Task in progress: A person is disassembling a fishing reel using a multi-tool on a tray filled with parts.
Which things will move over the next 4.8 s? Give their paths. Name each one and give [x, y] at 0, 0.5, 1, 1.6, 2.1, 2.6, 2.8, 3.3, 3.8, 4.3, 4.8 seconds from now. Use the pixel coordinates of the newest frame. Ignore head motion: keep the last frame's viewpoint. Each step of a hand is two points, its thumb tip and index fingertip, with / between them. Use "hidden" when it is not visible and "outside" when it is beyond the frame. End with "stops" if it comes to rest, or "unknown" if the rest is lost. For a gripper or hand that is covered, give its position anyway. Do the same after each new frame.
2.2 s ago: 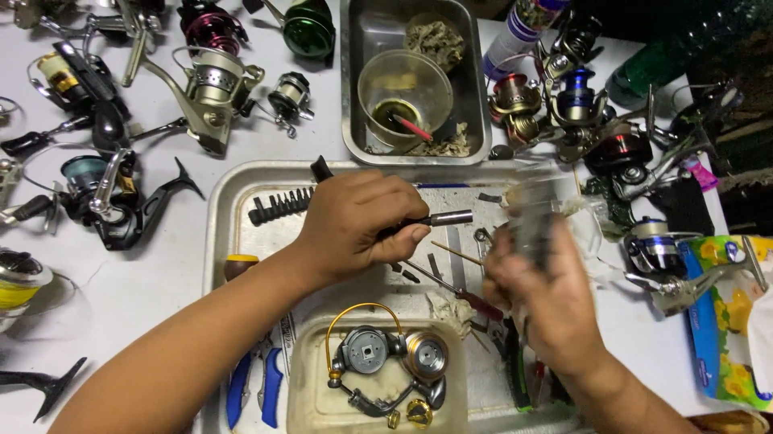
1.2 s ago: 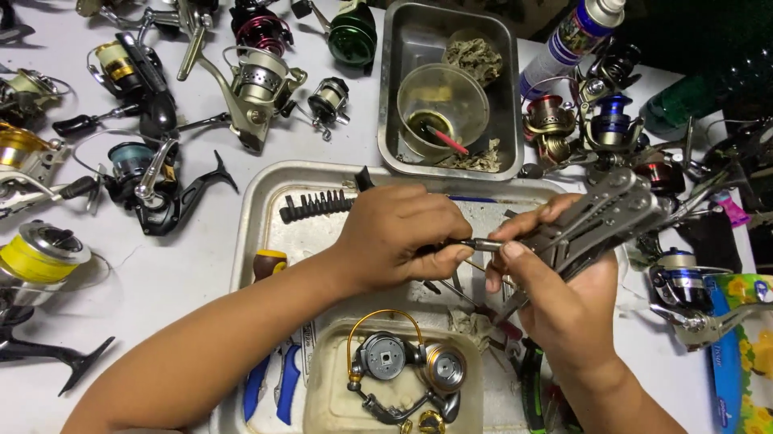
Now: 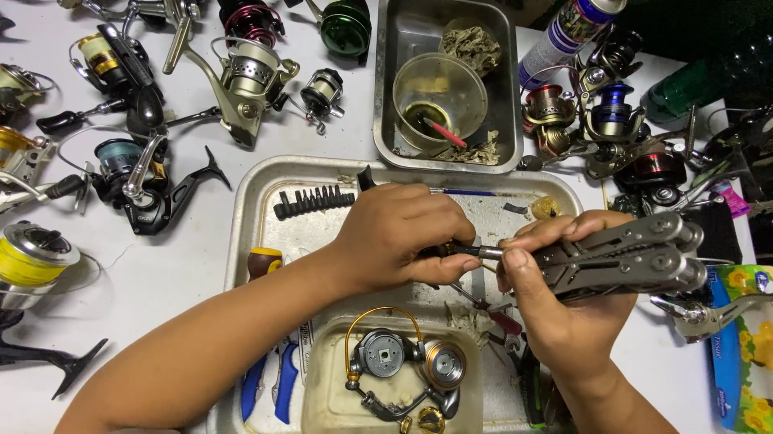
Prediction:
grey metal multi-tool: [616, 258] [618, 264] [623, 271] [621, 275] [567, 248] [570, 249] [559, 240] [589, 249] [568, 253] [559, 258] [616, 251]
black fishing reel body: [422, 244] [422, 247] [421, 246] [422, 247] [415, 238] [404, 229] [411, 231] [428, 240] [429, 240] [427, 243] [418, 233]
screwdriver bit with silver socket adapter: [487, 252] [488, 254] [489, 254] [489, 252] [492, 244] [483, 230] [488, 236] [500, 244] [491, 248] [490, 249] [493, 236]
left hand: [479, 263]/[466, 240] [480, 262]/[468, 245] [479, 262]/[467, 243] [476, 258]/[470, 243] [467, 243]/[463, 237] [460, 227]/[455, 226] [468, 237]/[461, 231] [475, 266]/[463, 239] [475, 264]/[462, 241] [477, 257]/[473, 242] [471, 242]/[466, 235]
right hand: [515, 251]/[572, 240] [518, 251]/[577, 243] [517, 252]/[578, 247] [516, 250]/[577, 245] [516, 267]/[544, 232] [517, 253]/[531, 238] [502, 262]/[520, 229] [519, 249]/[538, 238] [504, 256]/[522, 241] [501, 255]/[517, 242] [540, 248]/[564, 231]

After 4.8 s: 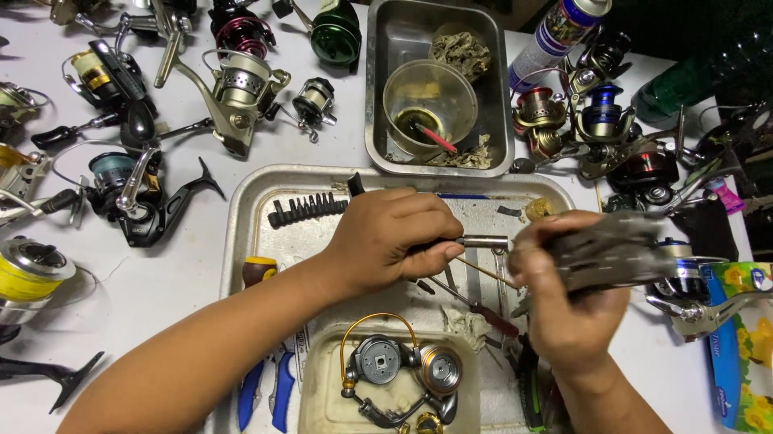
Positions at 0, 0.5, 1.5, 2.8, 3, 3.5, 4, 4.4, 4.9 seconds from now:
grey metal multi-tool: [604, 253] [561, 243] [568, 212] [554, 243] [554, 240] [557, 242] [553, 238] [550, 237] [633, 235]
black fishing reel body: [408, 240] [392, 229] [400, 239] [413, 243] [414, 244] [415, 246] [415, 246] [414, 247] [409, 244]
screwdriver bit with silver socket adapter: [482, 241] [471, 223] [473, 234] [473, 247] [475, 248] [477, 251] [477, 249] stops
left hand: [460, 247]/[456, 240] [446, 229]/[445, 224] [454, 241]/[449, 236] [462, 257]/[450, 243] [463, 257]/[454, 243] [467, 261]/[458, 245] [465, 260]/[456, 244] [465, 262]/[459, 246] [458, 251]/[456, 246]
right hand: [529, 252]/[552, 234] [504, 253]/[511, 220] [495, 240]/[504, 214] [492, 252]/[501, 246] [492, 252]/[501, 246] [494, 257]/[504, 251] [494, 253]/[503, 247] [491, 253]/[501, 250] [551, 249]/[562, 227]

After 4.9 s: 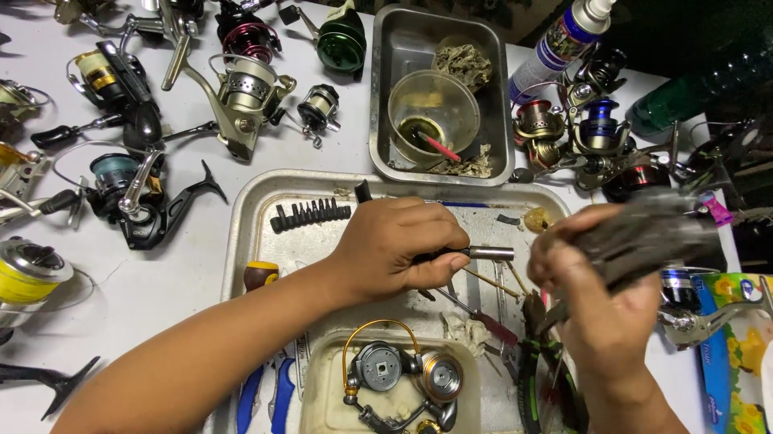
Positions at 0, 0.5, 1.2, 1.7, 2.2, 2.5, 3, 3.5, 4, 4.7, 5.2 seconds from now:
grey metal multi-tool: [634, 245] [594, 241] [568, 234] [574, 260] [558, 260] [554, 266] [579, 260] [511, 260] [519, 245] [511, 244] [552, 220]
black fishing reel body: [414, 250] [397, 239] [417, 246] [425, 252] [426, 254] [425, 256] [421, 255] [404, 245] [399, 238] [400, 236] [414, 242]
screwdriver bit with silver socket adapter: [487, 253] [477, 231] [481, 246] [485, 261] [480, 262] [481, 264] [488, 260] [477, 240] [474, 226] [476, 229] [489, 240]
left hand: [464, 257]/[461, 253] [457, 242]/[452, 239] [465, 260]/[456, 246] [466, 277]/[452, 251] [468, 278]/[452, 253] [474, 275]/[470, 255] [469, 265]/[466, 256] [459, 244]/[455, 241] [456, 238]/[450, 234] [457, 237]/[449, 234] [470, 250]/[461, 243]
right hand: [553, 256]/[565, 235] [517, 265]/[524, 251] [503, 258]/[508, 247] [508, 269]/[515, 260] [502, 269]/[506, 260] [499, 271]/[507, 263] [517, 266]/[527, 245] [508, 280]/[506, 272] [511, 270]/[520, 261] [488, 289]/[493, 274] [496, 246]/[497, 224]

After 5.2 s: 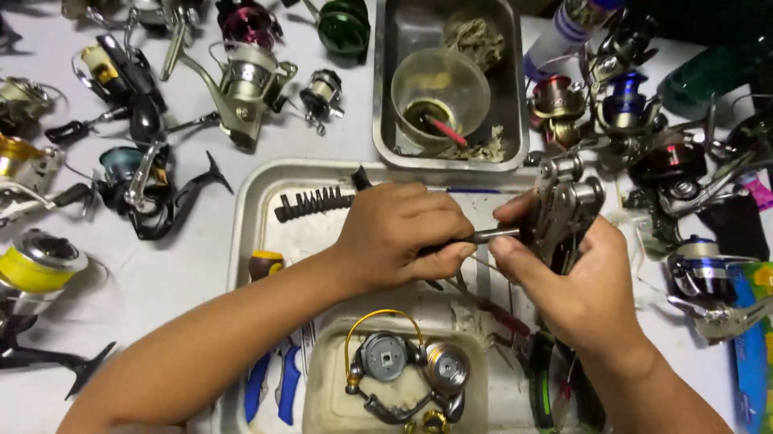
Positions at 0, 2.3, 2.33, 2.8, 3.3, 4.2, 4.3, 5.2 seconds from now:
grey metal multi-tool: [562, 213] [535, 258] [578, 251] [525, 259] [669, 207] [591, 336] [574, 338] [551, 384]
black fishing reel body: [414, 237] [406, 240] [406, 238] [405, 242] [413, 240] [403, 227] [402, 224] [398, 232]
screwdriver bit with silver socket adapter: [493, 235] [483, 235] [481, 234] [481, 239] [492, 238] [455, 209] [445, 201] [469, 223]
left hand: [471, 246]/[463, 239] [463, 244]/[458, 240] [464, 242]/[458, 238] [464, 241]/[453, 238] [471, 240]/[463, 236] [439, 221]/[440, 213] [430, 214]/[434, 203] [451, 231]/[455, 219]
right hand: [500, 241]/[503, 218] [517, 275]/[527, 261] [541, 263]/[554, 246] [503, 282]/[516, 254] [593, 228]/[603, 217] [566, 336]/[587, 311] [550, 345]/[573, 323] [464, 235]/[464, 195]

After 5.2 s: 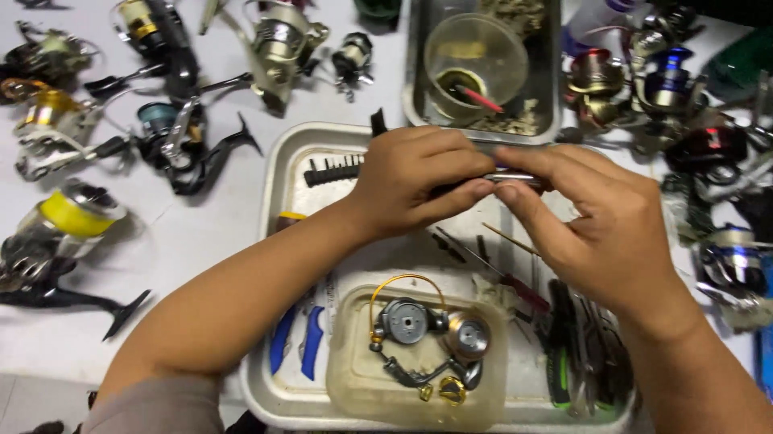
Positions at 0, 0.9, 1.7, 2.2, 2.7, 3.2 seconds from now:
black fishing reel body: [432, 183] [436, 179] [440, 188] [437, 190] [406, 162] [317, 78]
screwdriver bit with silver socket adapter: [507, 176] [557, 160] [499, 195] [507, 191] [497, 152] [399, 7]
left hand: [489, 183]/[492, 173] [491, 204]/[463, 183] [490, 205]/[467, 187] [486, 197]/[483, 181] [461, 152]/[472, 153] [352, 44]/[372, 52]
right hand: [501, 188]/[504, 147] [546, 174]/[547, 149] [495, 204]/[497, 184] [502, 196]/[504, 183] [550, 161]/[557, 134] [318, 262]/[333, 216]

